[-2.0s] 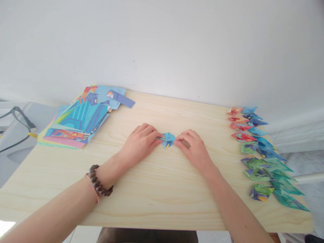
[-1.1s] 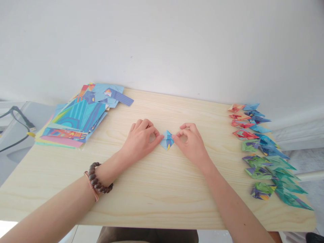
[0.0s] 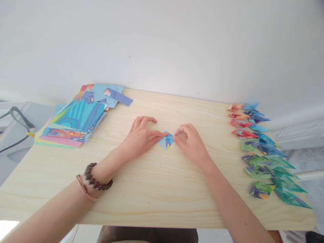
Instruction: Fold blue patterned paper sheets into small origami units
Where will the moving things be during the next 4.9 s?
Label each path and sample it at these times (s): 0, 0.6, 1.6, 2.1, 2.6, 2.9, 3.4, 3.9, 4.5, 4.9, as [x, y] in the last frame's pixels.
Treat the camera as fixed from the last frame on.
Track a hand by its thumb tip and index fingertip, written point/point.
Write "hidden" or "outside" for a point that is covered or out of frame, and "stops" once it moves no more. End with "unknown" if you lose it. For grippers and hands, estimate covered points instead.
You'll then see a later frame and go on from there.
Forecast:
left hand: [161, 137]/[167, 135] [157, 136]/[167, 134] [157, 136]/[168, 135] [157, 136]/[167, 135] [158, 137]/[167, 134] [157, 136]/[167, 135] [160, 144]/[166, 136] [160, 138]/[163, 126] [162, 143]/[164, 135] [158, 143]/[167, 145]
right hand: [175, 137]/[175, 135] [176, 136]/[176, 133] [177, 137]/[176, 132] [170, 137]/[174, 133] [173, 137]/[174, 134] [177, 137]/[175, 133] [178, 142]/[171, 133] [172, 138]/[171, 133] [170, 143]/[169, 137] [175, 145]/[167, 144]

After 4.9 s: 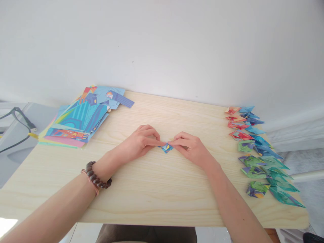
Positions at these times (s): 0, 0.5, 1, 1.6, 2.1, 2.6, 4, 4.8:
left hand: [158, 143]/[168, 146] [154, 146]/[168, 149] [153, 149]/[163, 147] [146, 154]/[165, 153] [147, 155]/[166, 154] [147, 156]/[168, 152] [156, 154]/[169, 147] [155, 152]/[169, 146]
right hand: [175, 146]/[167, 145] [176, 147]/[167, 146] [178, 152]/[169, 144] [171, 147]/[167, 145] [178, 151]/[170, 145] [178, 152]/[170, 146] [176, 146]/[169, 139] [177, 146]/[170, 142]

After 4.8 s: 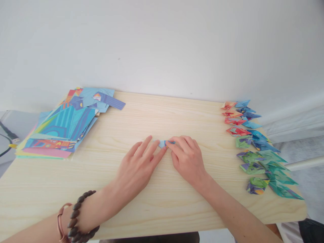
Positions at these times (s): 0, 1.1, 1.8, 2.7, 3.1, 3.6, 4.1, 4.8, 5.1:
blue patterned folded origami paper: [164, 144] [164, 144] [165, 146] [161, 149] [160, 148] [162, 143] [162, 146] [157, 149] [157, 149]
left hand: [151, 156]/[166, 148] [150, 155]/[166, 147] [154, 150]/[161, 145] [158, 152]/[159, 151] [156, 149]/[160, 147] [155, 153]/[162, 142] [156, 153]/[160, 138] [157, 144]/[158, 143] [157, 146]/[159, 142]
right hand: [174, 148]/[166, 144] [175, 148]/[168, 144] [174, 147]/[167, 140] [167, 152]/[166, 151] [167, 150]/[165, 150] [172, 146]/[167, 144] [171, 148]/[169, 155] [161, 155]/[162, 150] [162, 154]/[161, 149]

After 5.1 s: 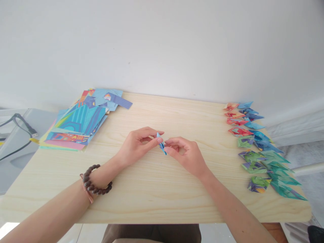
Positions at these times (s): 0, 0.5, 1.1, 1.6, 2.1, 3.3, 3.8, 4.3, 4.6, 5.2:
left hand: [161, 141]/[163, 138] [162, 145]/[167, 138] [161, 144]/[164, 138] [161, 143]/[164, 137] [162, 144]/[166, 141] [160, 147]/[163, 143] [159, 148]/[166, 141] [159, 148]/[165, 143] [157, 151]/[162, 144] [157, 149]/[161, 149]
right hand: [166, 150]/[165, 145] [170, 146]/[168, 142] [169, 146]/[168, 149] [168, 146]/[169, 147] [169, 146]/[169, 148] [172, 150]/[166, 145] [173, 150]/[167, 146] [171, 152]/[165, 150] stops

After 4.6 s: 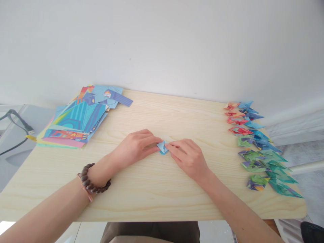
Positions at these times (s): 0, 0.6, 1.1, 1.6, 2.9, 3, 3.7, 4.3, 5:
blue patterned folded origami paper: [163, 147] [163, 148] [162, 148] [161, 146] [169, 148] [169, 148] [170, 148] [169, 150] [168, 150]
left hand: [159, 149]/[163, 143] [158, 147]/[162, 147] [160, 148]/[161, 144] [160, 150]/[161, 142] [161, 146]/[162, 148] [161, 146]/[162, 149] [161, 150]/[163, 152] [163, 152]/[162, 150] [163, 156]/[163, 152]

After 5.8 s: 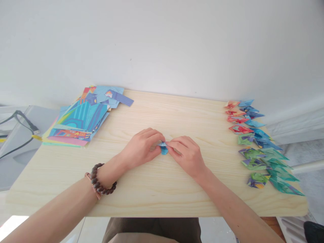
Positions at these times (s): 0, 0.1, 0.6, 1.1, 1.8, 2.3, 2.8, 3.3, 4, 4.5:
left hand: [160, 146]/[166, 143] [159, 148]/[167, 145] [155, 152]/[164, 148] [161, 151]/[160, 148] [161, 154]/[163, 146] [161, 153]/[162, 145] [162, 152]/[162, 144] [166, 145]/[160, 143] stops
right hand: [171, 147]/[166, 147] [172, 150]/[166, 148] [173, 153]/[164, 150] [170, 156]/[164, 150] [169, 156]/[163, 150] [171, 156]/[163, 150] [167, 148]/[167, 144] [171, 140]/[169, 141] [170, 143]/[169, 139] [170, 144]/[169, 145]

